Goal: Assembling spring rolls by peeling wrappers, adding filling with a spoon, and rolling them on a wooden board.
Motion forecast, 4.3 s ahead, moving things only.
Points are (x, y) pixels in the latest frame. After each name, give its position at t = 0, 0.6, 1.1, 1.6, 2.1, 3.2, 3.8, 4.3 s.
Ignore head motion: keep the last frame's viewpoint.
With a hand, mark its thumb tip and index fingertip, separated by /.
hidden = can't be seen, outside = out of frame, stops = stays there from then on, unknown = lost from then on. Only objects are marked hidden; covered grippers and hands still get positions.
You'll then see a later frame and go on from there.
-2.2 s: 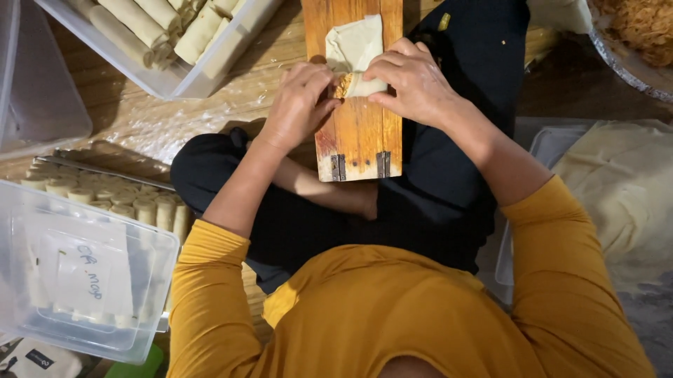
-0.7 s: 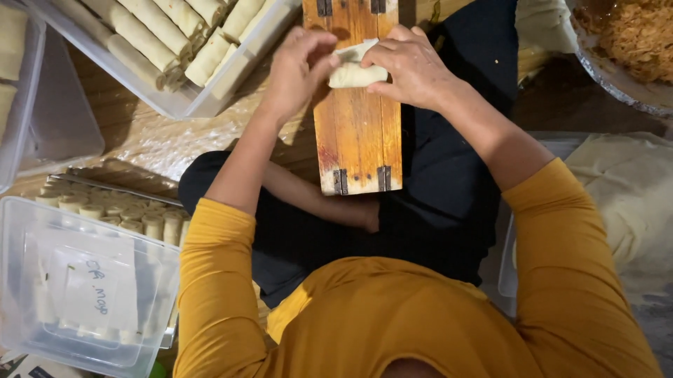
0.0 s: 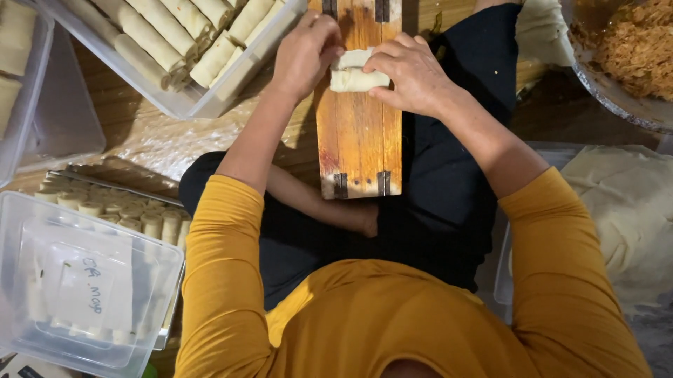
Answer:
filled spring roll: (357, 73) (360, 75) (367, 64) (364, 56) (362, 57) (350, 144) (355, 180) (359, 207)
left hand: (335, 51)/(333, 46) (331, 49)/(340, 41) (356, 61)/(353, 52) (352, 88)/(352, 39) (353, 71)/(351, 43) (343, 158)/(329, 116) (341, 153)/(344, 168) (358, 219)/(353, 196)
right hand: (378, 90)/(372, 72) (380, 88)/(371, 70) (386, 61)/(379, 59) (368, 77)/(373, 45) (372, 70)/(371, 48) (352, 167)/(350, 128) (361, 177)/(352, 168) (359, 218)/(354, 191)

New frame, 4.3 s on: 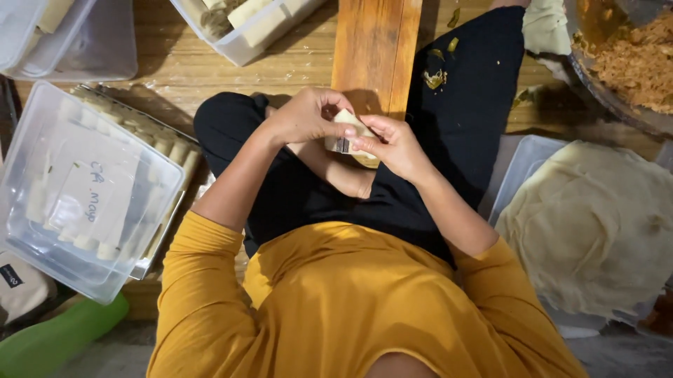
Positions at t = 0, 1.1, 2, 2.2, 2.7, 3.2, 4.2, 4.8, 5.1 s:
filled spring roll: (355, 131) (347, 100) (319, 56) (317, 53) outside outside outside outside outside
left hand: (353, 139)/(352, 119) (328, 98)/(325, 83) (309, 50)/(301, 31) (311, 53)/(304, 30) outside outside outside outside outside
right hand: (353, 145)/(353, 119) (337, 100)/(334, 86) (303, 50)/outside (300, 53)/outside (352, 25)/outside (347, 27)/outside (351, 35)/outside (351, 31)/outside (359, 55)/(367, 14)

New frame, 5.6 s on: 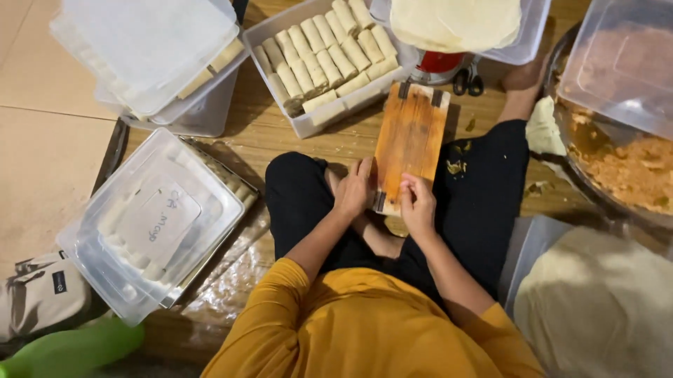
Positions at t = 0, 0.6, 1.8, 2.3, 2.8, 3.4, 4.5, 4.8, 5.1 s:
thin round pastry wrapper: (454, 21) (454, 21) (454, 21) outside outside outside outside (341, 81) (383, 160)
left hand: (366, 184)/(371, 158) (360, 152)/(361, 140) (360, 100)/(363, 100) (360, 98)/(363, 98) (361, 99)/(364, 98) (357, 98)/(360, 97) (315, 80)/(317, 75) (309, 84)/(267, 30) (368, 147)/(367, 142)
right hand: (405, 188)/(403, 175) (413, 165)/(410, 156) outside outside outside outside outside (307, 43)/(289, 32) (385, 135)/(373, 116)

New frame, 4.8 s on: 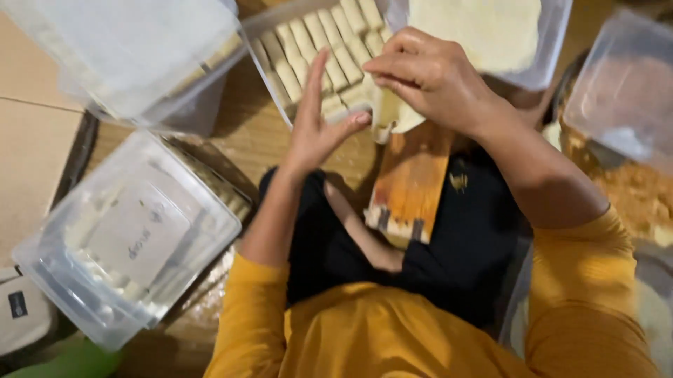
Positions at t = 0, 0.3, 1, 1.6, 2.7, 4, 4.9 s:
thin round pastry wrapper: (393, 109) (426, 192) (426, 195) (438, 199) (417, 160) (414, 173) (420, 171)
left hand: (370, 119)/(325, 53) (423, 185)/(420, 180) (427, 192)/(424, 181) (407, 181)/(417, 170) (389, 178)/(399, 164) (398, 230)/(397, 196) (409, 223)/(412, 193)
right hand: (380, 80)/(365, 69) (450, 181)/(440, 161) (451, 212)/(459, 202) (482, 206)/(480, 188) (440, 195)/(439, 181) (402, 219)/(409, 202) (405, 223)/(411, 213)

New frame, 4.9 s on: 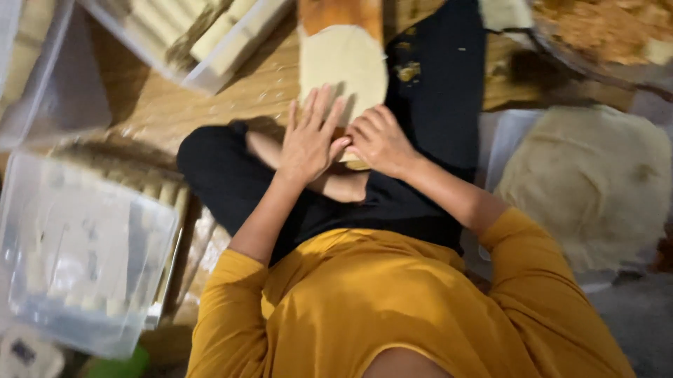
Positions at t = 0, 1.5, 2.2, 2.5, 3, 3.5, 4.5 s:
portion of shredded orange filling: hidden outside (338, 97) (341, 101) (341, 103) (337, 101) (342, 104)
left hand: (350, 141)/(341, 102) (338, 133)/(328, 98) (331, 104)/(332, 98) (326, 111)/(326, 99) (328, 110)/(329, 91) (324, 103)/(324, 103) (330, 116)/(329, 110)
right hand: (342, 145)/(348, 129) outside (349, 109)/(349, 103) (359, 101)/(357, 98) (357, 104)/(354, 95) (354, 101)/(354, 105) (359, 119)/(362, 112)

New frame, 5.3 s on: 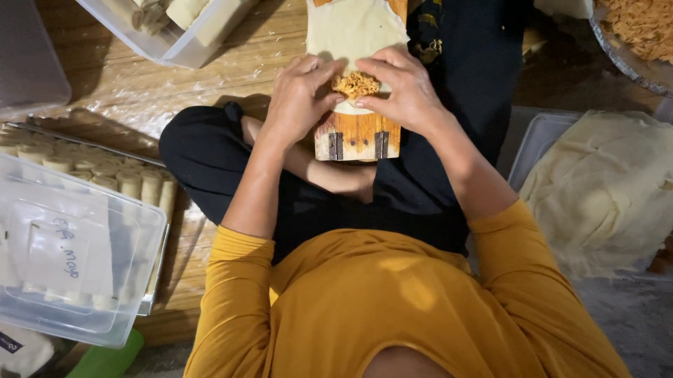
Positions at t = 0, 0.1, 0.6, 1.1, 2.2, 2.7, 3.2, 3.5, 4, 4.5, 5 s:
thin round pastry wrapper: (356, 47) (356, 47) (355, 46) (359, 42) (351, 38) (352, 39) (342, 37) (334, 36) (343, 37) (341, 39) (337, 36)
hinged wooden board: (357, 124) (357, 124) (357, 124) (357, 124) (357, 124) (357, 124) (383, 89) (376, 80) (381, 97) stops
left hand: (340, 99)/(344, 64) (337, 98)/(335, 70) (366, 110)/(365, 100) (340, 96)/(338, 88) (372, 108)/(365, 65) (376, 112)/(379, 73) (367, 102)/(368, 67) (359, 105)/(360, 64) (369, 103)/(362, 64) (367, 101)/(357, 67) (310, 88)/(314, 86)
right hand: (360, 103)/(359, 64) (372, 104)/(370, 62) (379, 101)/(383, 87) (371, 97)/(375, 98) (377, 71)/(377, 60) (401, 71)/(407, 45) (378, 136)/(390, 105) (364, 138)/(391, 105) (395, 94)/(411, 65) (386, 5)/(386, 7) (325, 82)/(324, 79)

